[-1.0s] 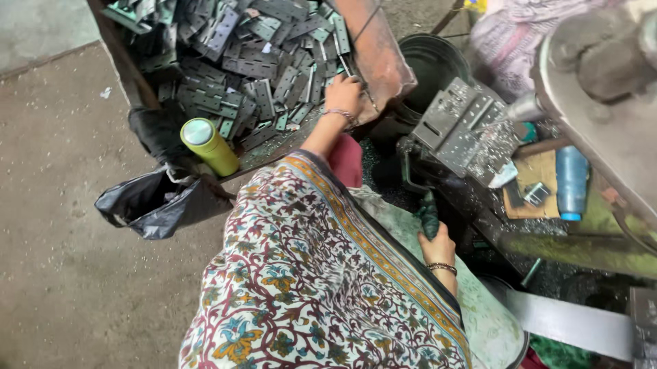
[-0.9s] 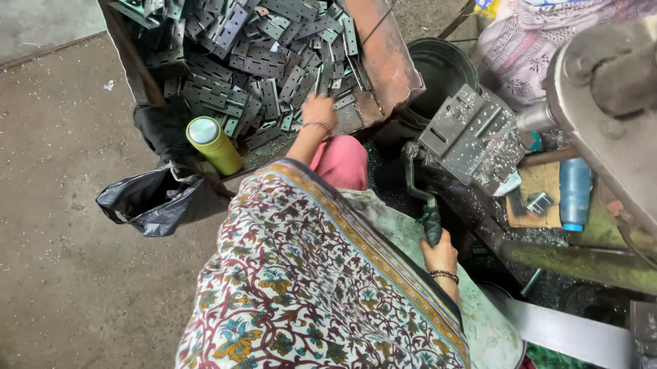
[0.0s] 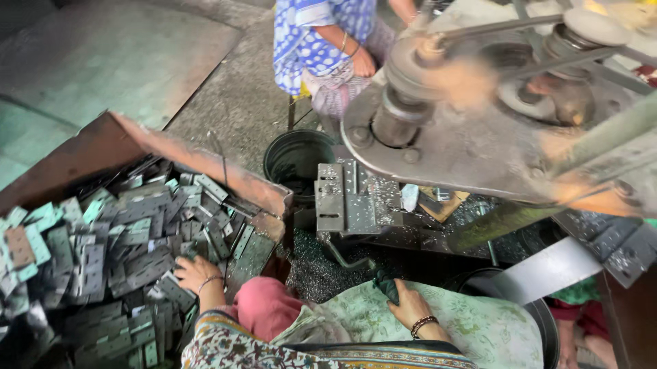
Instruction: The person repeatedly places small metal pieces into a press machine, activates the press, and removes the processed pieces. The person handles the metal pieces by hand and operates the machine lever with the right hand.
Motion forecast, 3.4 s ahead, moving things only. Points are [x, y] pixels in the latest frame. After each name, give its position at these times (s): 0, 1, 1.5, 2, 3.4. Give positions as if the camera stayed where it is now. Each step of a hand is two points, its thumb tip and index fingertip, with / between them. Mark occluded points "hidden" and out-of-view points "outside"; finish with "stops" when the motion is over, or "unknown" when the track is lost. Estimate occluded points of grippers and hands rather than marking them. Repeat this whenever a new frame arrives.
steel hinge with holes: hidden [233, 239] [357, 208] [359, 206] [345, 185]
bent press lever with dark grip: [386, 285] [379, 280] [380, 273] stops
left hand: [199, 259]/[196, 258] [237, 242]/[218, 234] [357, 234]/[357, 228] [368, 236]/[363, 227] [357, 208]/[353, 206]

